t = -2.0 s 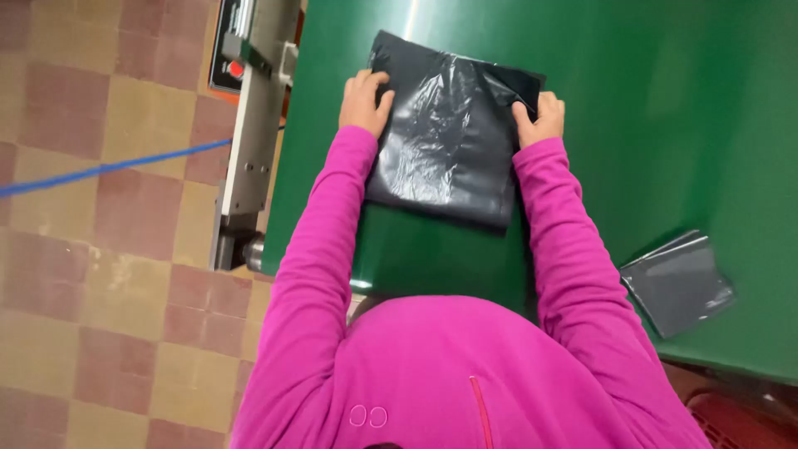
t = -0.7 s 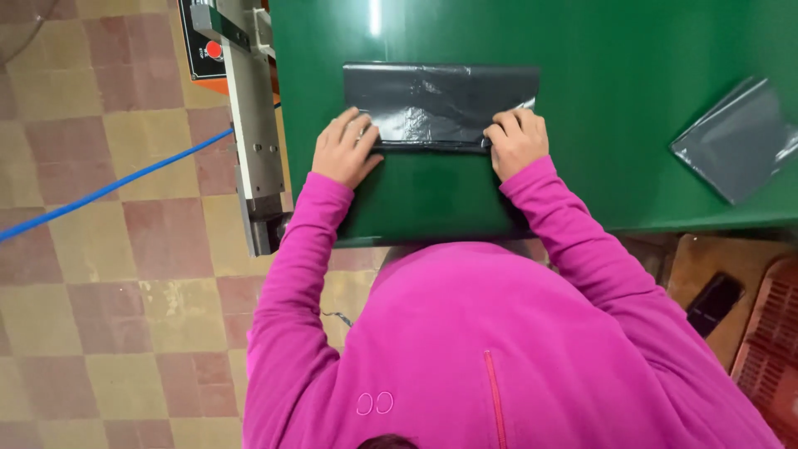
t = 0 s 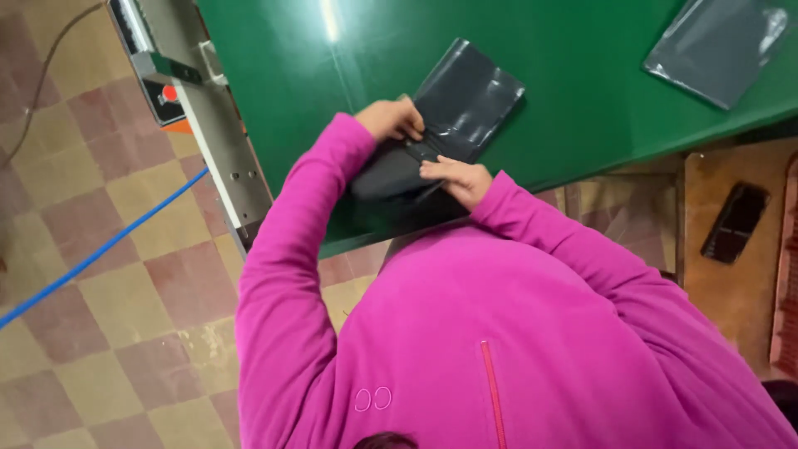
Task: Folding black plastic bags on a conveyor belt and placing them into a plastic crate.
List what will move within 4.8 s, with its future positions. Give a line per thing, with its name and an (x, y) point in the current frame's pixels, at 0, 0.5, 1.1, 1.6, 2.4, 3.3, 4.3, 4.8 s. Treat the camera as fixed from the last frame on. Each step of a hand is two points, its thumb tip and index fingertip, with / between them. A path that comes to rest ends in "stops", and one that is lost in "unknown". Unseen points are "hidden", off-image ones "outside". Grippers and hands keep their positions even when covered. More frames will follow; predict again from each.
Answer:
black plastic bag: (446, 125) (473, 118) (685, 45) (687, 51) outside outside hidden hidden
black plastic bag: (717, 47) (717, 47) (710, 21) outside hidden hidden hidden hidden
black plastic bag: hidden hidden hidden hidden hidden hidden (677, 4) outside
left hand: (411, 113)/(417, 126) (446, 96)/(424, 82) (673, 10)/(650, 5) (677, 25)/outside outside (655, 191)/(660, 153) (657, 68)/(661, 52) outside
right hand: (445, 182)/(425, 175) (485, 149)/(477, 144) (736, 37)/(786, 18) (711, 47)/(764, 26) outside outside outside outside

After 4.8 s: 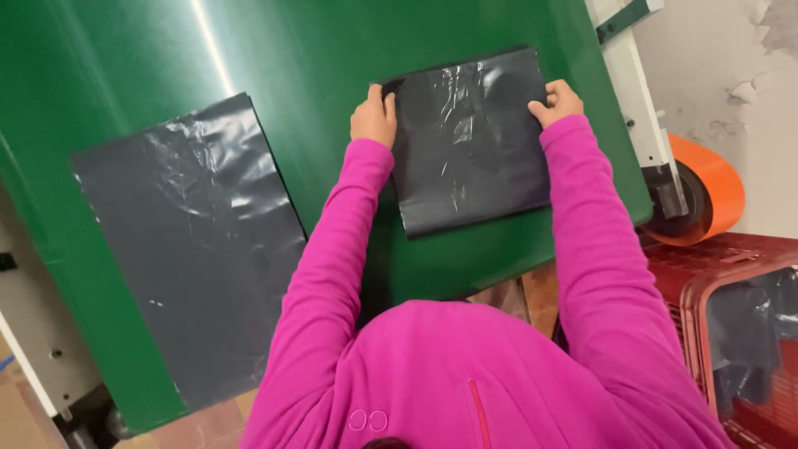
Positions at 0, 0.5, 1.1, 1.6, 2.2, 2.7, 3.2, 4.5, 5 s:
black plastic bag: (469, 140) (472, 150) (456, 179) (445, 186) (452, 196) (437, 202) (406, 213) (440, 225) (440, 225)
black plastic bag: (193, 249) (193, 249) (193, 249) (193, 249) (193, 249) (193, 249) (193, 249) (241, 158) (228, 168)
left hand: (392, 94)/(381, 90) (446, 124)/(436, 102) (347, 159)/(396, 159) (447, 200)/(437, 160) (393, 252)/(391, 244) (404, 208)/(396, 218) (329, 247)/(312, 252) (91, 153)/(104, 153) (100, 171)/(72, 153)
right hand: (531, 100)/(541, 90) (504, 82)/(514, 49) (525, 206)/(520, 200) (456, 219)/(466, 188) (435, 264)/(434, 223) (463, 224)/(457, 219) (421, 259)/(429, 248) (281, 130)/(277, 134) (235, 112)/(237, 82)

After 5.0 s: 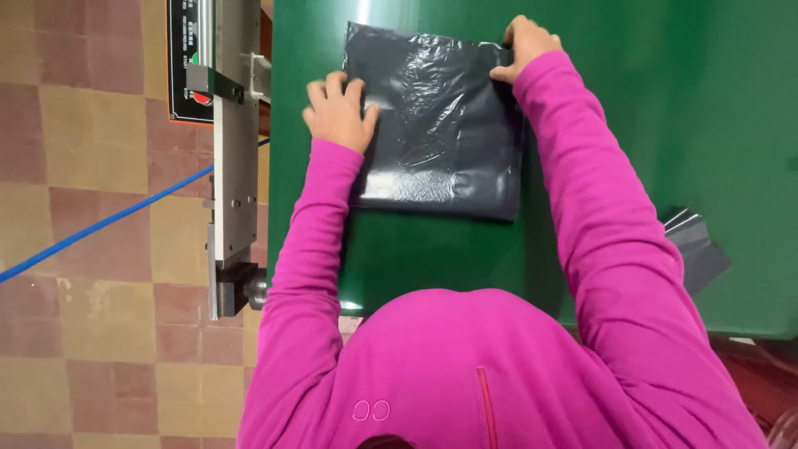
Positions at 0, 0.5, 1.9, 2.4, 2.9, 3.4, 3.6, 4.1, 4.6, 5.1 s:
black plastic bag: (694, 252) (694, 252) (694, 252) (694, 252) (655, 181) hidden hidden hidden hidden hidden
black plastic bag: (434, 125) (420, 147) (443, 171) (618, 225) (635, 213) (674, 300) (770, 426) outside outside hidden
left hand: (374, 108)/(360, 84) (306, 95)/(364, 100) (430, 155)/(405, 146) (618, 217)/(596, 205) (638, 192)/(617, 185) (670, 289)/(685, 282) (764, 421)/outside (713, 414)/(733, 403) (612, 359)/(620, 343) (591, 340)/(615, 315)
right hand: (493, 71)/(510, 37) (484, 172)/(480, 170) (465, 198)/(459, 189) (664, 248)/(705, 250) (673, 226)/(719, 225) (682, 307)/(774, 294) (755, 422)/(792, 420) outside outside (650, 313)/(664, 302)

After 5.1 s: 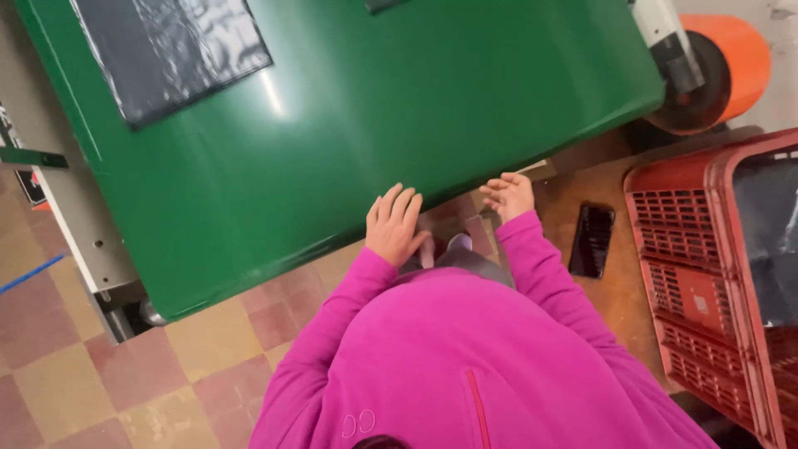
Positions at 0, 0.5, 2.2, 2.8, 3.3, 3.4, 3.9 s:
black plastic bag: (387, 5) (450, 67) (388, 62) (396, 88) (417, 80) (420, 85) (419, 94)
left hand: (424, 233)/(417, 197) (444, 188)/(443, 159) (395, 84)/(383, 54) (308, 98)/(326, 89) (419, 93)/(403, 57) (429, 96)/(415, 59) (379, 156)/(373, 136)
right hand: (499, 189)/(505, 173) (499, 190)/(500, 165) (408, 11)/outside (460, 95)/(457, 92) (421, 85)/(419, 61) (402, 79)/(399, 48) (420, 130)/(413, 97)

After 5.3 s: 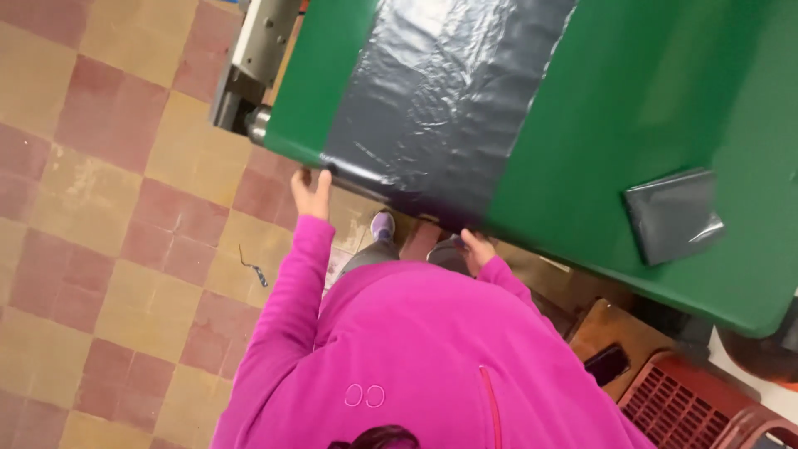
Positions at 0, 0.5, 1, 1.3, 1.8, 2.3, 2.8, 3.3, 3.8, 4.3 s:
black plastic bag: (673, 216) (673, 216) (673, 216) (673, 216) (673, 216) (673, 216) (673, 216) (673, 216) (673, 216) (657, 135)
black plastic bag: (443, 94) (434, 13) outside outside outside outside (491, 60) (500, 95) (613, 161) (656, 174)
left hand: (328, 172)/(310, 164) (355, 151)/(349, 152) outside outside outside (393, 28)/outside (432, 119)/(429, 113) (471, 83)/(455, 74) (573, 136)/(570, 122) (639, 147)/(626, 135)
right hand: (466, 232)/(465, 223) (513, 219)/(517, 205) (552, 8)/(534, 12) outside outside (498, 102)/(496, 89) (422, 140)/(418, 110) (497, 129)/(485, 121) (591, 185)/(618, 196) (659, 186)/(691, 192)

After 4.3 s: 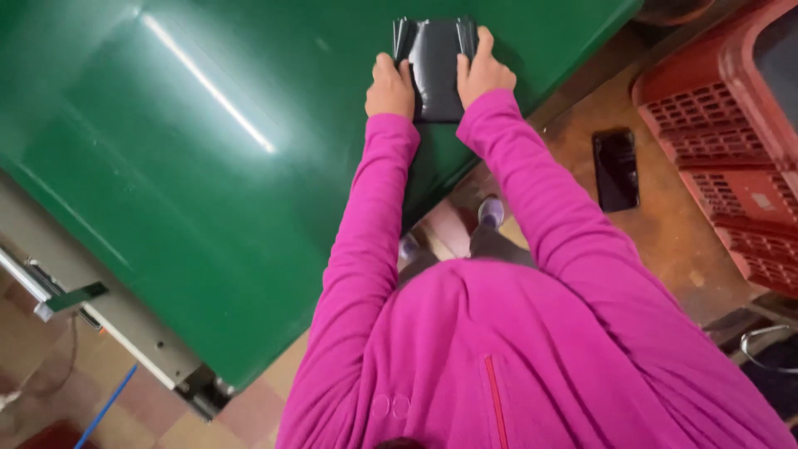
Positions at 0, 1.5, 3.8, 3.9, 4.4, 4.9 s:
black plastic bag: (435, 71) outside hidden hidden hidden hidden
black plastic bag: hidden hidden (376, 6) (374, 12) (400, 52) (418, 37)
left hand: (407, 58)/(389, 63) (517, 234)/(515, 217) (378, 19)/outside (394, 20)/outside (300, 104)/(339, 81) (423, 62)/(390, 24)
right hand: (461, 55)/(486, 25) outside outside outside (460, 34)/(447, 33) (428, 61)/(416, 20)

